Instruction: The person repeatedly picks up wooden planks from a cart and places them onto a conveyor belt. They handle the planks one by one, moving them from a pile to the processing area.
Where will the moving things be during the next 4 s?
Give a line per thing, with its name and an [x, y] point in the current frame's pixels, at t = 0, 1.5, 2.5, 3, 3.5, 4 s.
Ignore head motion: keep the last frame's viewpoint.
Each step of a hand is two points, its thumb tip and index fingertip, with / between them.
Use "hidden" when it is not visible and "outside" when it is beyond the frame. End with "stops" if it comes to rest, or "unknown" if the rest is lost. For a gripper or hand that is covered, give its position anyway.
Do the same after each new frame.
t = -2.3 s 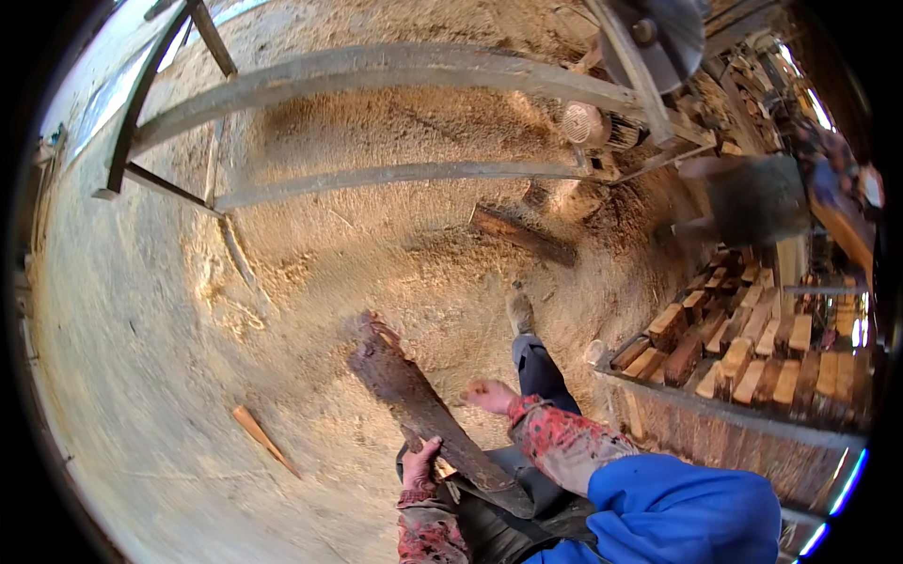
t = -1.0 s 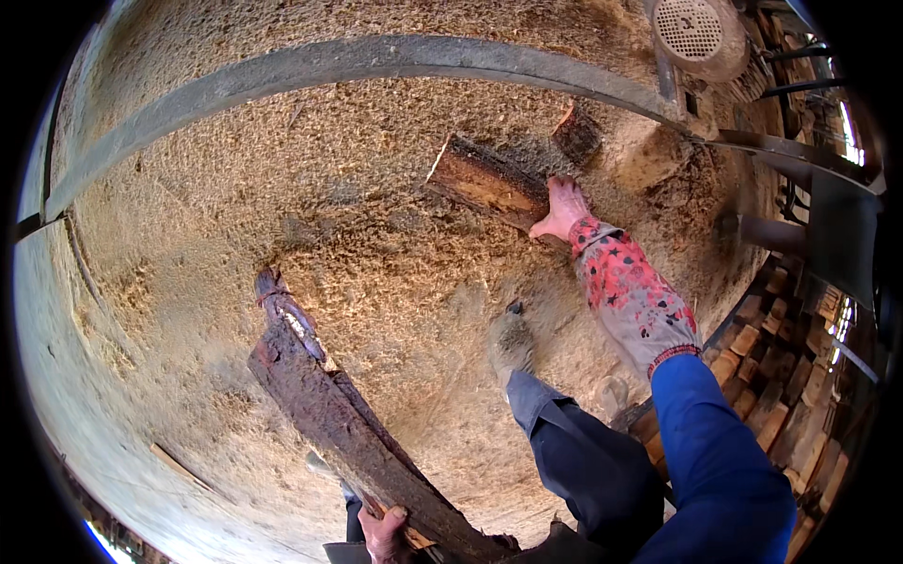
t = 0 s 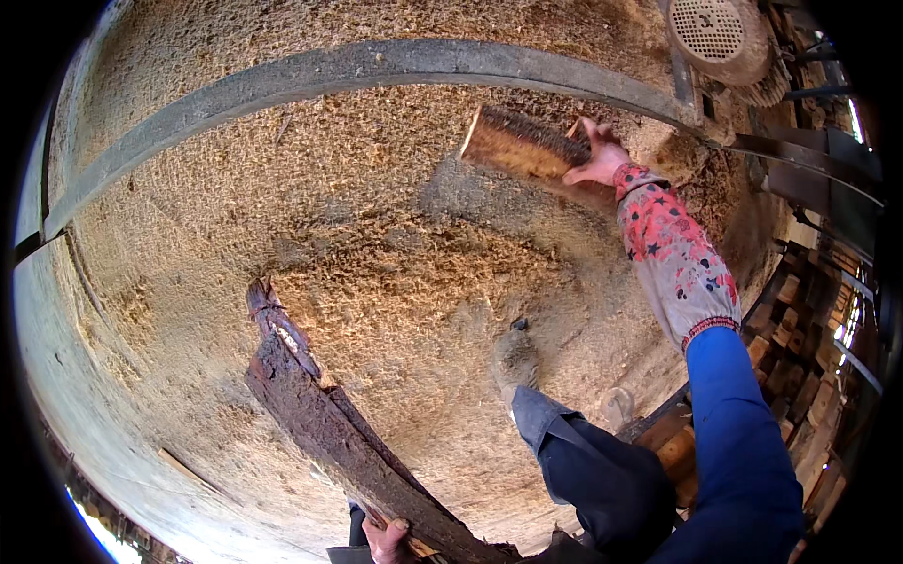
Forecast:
broad ragged bark slab: [360, 448] outside outside outside outside [251, 563]
short bark plank with orange patch: [543, 158] outside [143, 526] [190, 509] [197, 492] [198, 498]
orange tapered wood wedge: [190, 472] [190, 472] [190, 472] [190, 472] [179, 464] [213, 482]
left hand: [403, 524]/[386, 497] outside outside outside outside outside
right hand: [568, 181]/[588, 117] outside [139, 504]/[127, 490] [190, 483]/[193, 480] [199, 468]/[195, 465] [203, 471]/[201, 469]

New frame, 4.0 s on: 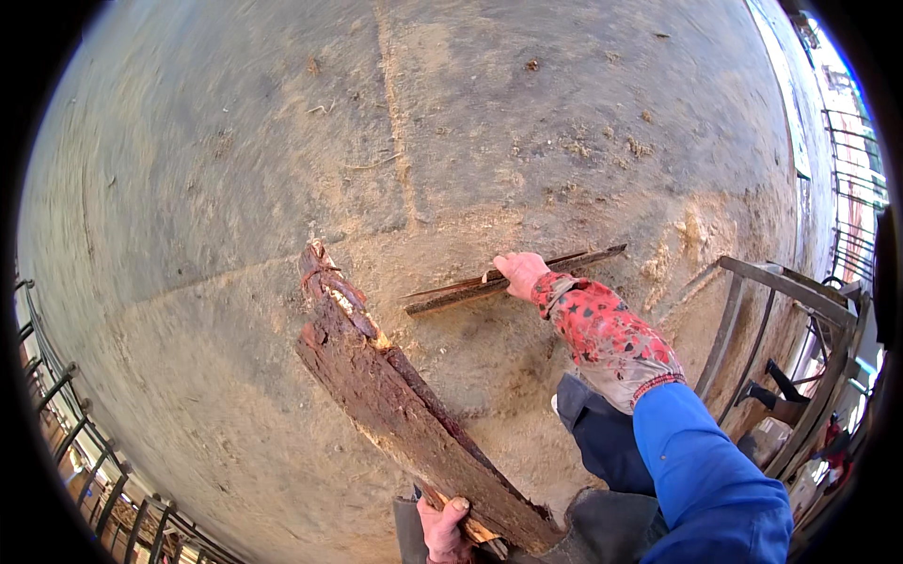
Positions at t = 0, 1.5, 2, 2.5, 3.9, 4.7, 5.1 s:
short bark plank with orange patch: [508, 283] [735, 389] [790, 336] [827, 284] [848, 226] [842, 214] [852, 229]
right hand: [511, 284]/[505, 268] [726, 427]/[726, 407] [778, 390]/[773, 374] [828, 309]/[819, 305] [853, 230]/[847, 235] [850, 214]/[844, 221] [855, 229]/[851, 234]

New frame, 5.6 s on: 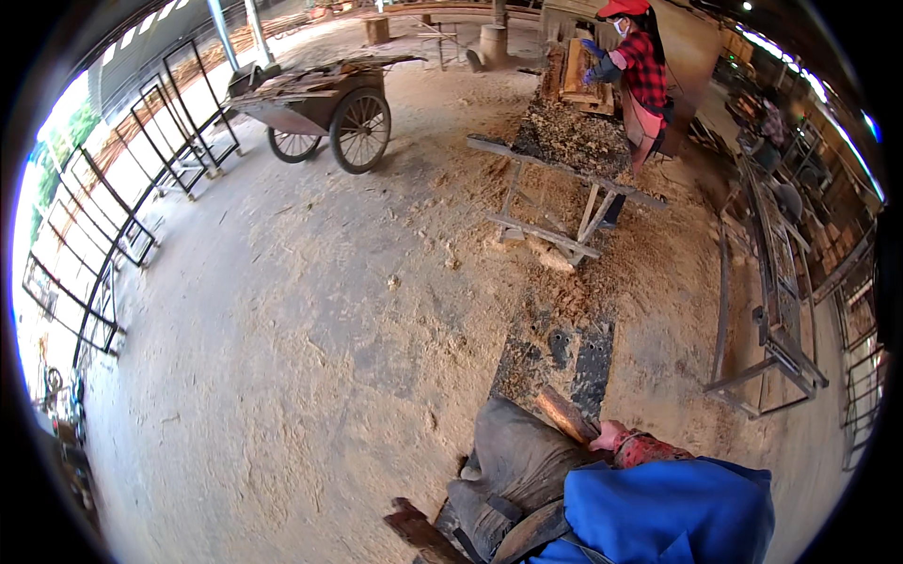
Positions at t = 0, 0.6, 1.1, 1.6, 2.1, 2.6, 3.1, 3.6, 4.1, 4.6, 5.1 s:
broad ragged bark slab: hidden hidden hidden [257, 182] [291, 119] [323, 94] [366, 80] [356, 70] stops
short bark plank with orange patch: [576, 422] [493, 306] [424, 218] [408, 185] [421, 134] [429, 114] [443, 99] [453, 74] [428, 62] [398, 45] [379, 37]
right hand: [591, 447]/[600, 432] [523, 354]/[538, 345] [457, 266]/[477, 261] [434, 228]/[454, 231] [436, 170]/[453, 172] [439, 145]/[450, 151] [457, 123]/[468, 127] [469, 97]/[477, 100] [447, 79]/[454, 80] [418, 57]/[425, 56] [399, 48]/[403, 48]

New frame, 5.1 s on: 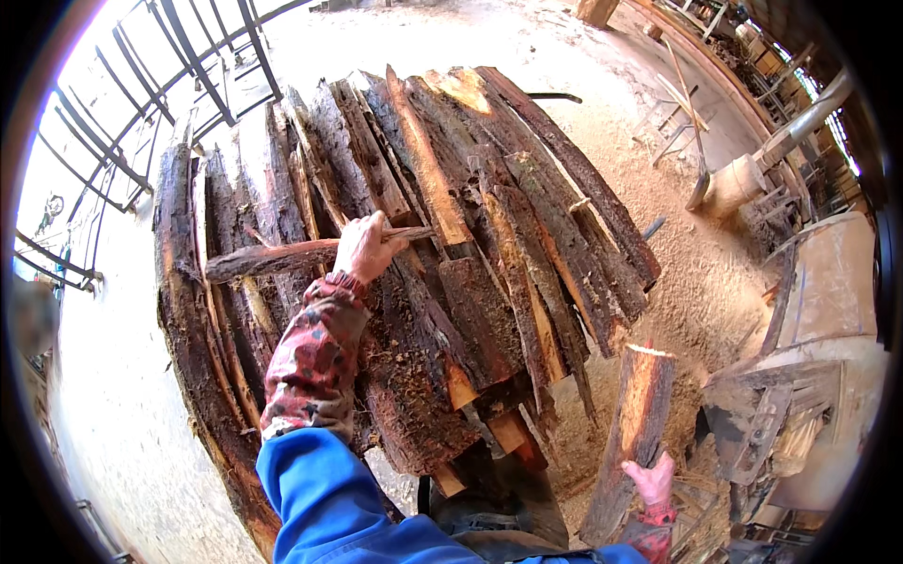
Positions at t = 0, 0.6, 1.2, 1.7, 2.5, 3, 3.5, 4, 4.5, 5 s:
short bark plank with orange patch: [632, 440] [587, 364] [499, 240] [418, 144] [425, 150] stops
thin narrow bark strip: [317, 252] [290, 277] [308, 313] [318, 329] [338, 326] hidden hidden hidden hidden hidden
left hand: [398, 241]/[383, 221] [330, 278]/[348, 264] [367, 343]/[386, 325] [366, 368]/[375, 356] [361, 356]/[374, 349] [322, 401]/[330, 395] [565, 469]/[568, 457] [491, 493]/[493, 486] [451, 553]/[448, 551] outside
right hand: [627, 462]/[639, 448] [602, 384]/[614, 361] [506, 219]/[524, 182] [448, 227]/[451, 189] [579, 330]/[583, 314] [615, 482]/[617, 479] [548, 555]/[544, 560] outside outside outside

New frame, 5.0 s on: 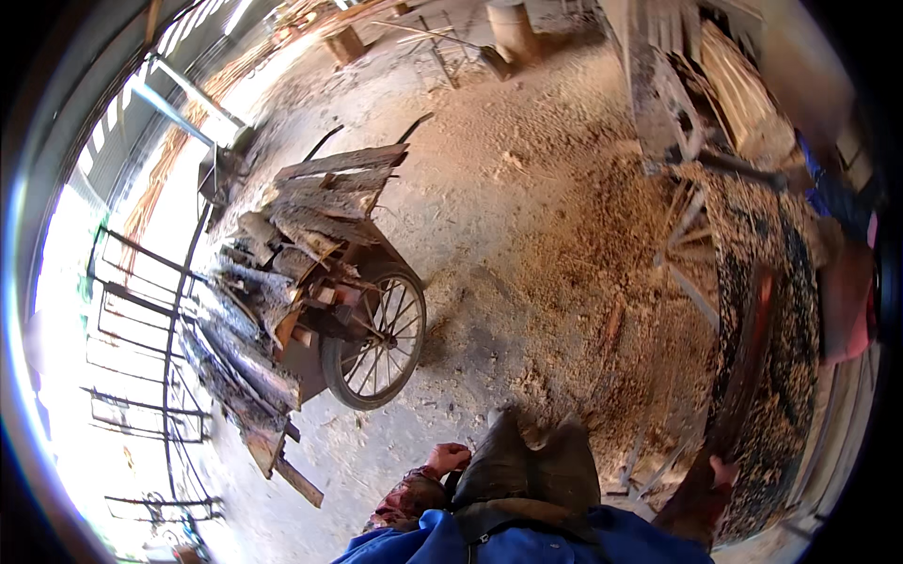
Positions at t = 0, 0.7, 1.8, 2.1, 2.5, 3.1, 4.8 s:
long dark bark slab with red streak: [734, 402] [710, 370] [336, 347] [292, 363] [249, 350] [239, 371] hidden
left hand: [468, 454]/[471, 455] [482, 416]/[483, 414] [354, 375]/[357, 370] [280, 378]/[287, 381] [270, 457]/[277, 447] [409, 549]/[415, 547] [417, 445]/[413, 454]
right hand: [715, 458]/[729, 461] [694, 431]/[710, 439] [520, 392]/[541, 374] [446, 392]/[477, 383] [313, 369]/[328, 368] [258, 362]/[270, 358] [554, 413]/[562, 418]

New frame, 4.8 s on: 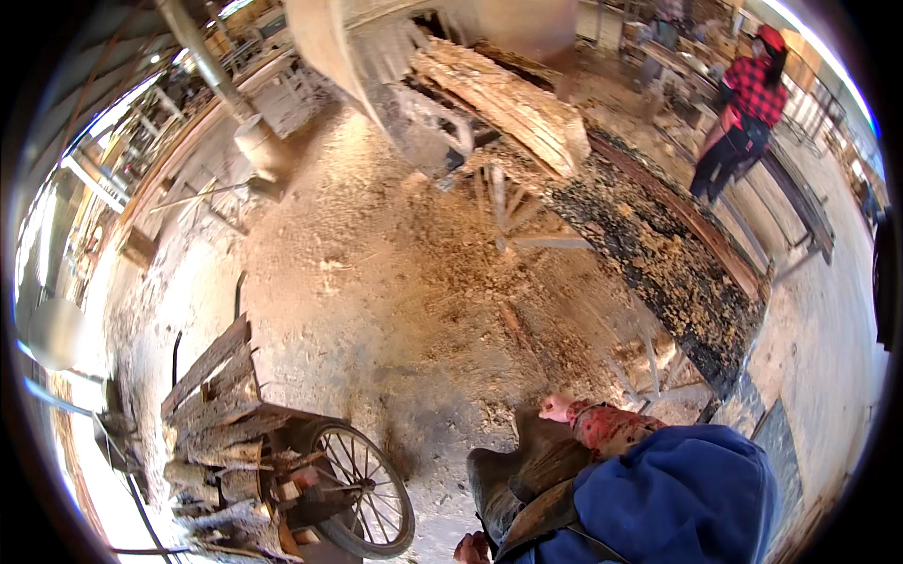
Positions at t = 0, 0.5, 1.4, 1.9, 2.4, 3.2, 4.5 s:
long reddish-brown wood slab: [677, 211] [677, 211] [668, 185] [663, 191] [678, 144] [241, 295] [209, 490]
left hand: [474, 535]/[479, 543] [449, 504]/[445, 507] [495, 452]/[497, 454] [513, 441]/[516, 445] [507, 408]/[510, 413] [423, 376]/[418, 370] [266, 480]/[262, 489]
right hand: [537, 417]/[545, 414] [561, 386]/[567, 389] [693, 243]/[701, 234] [695, 257]/[705, 249] [710, 250]/[719, 249] [345, 331]/[364, 322] [510, 359]/[513, 360]

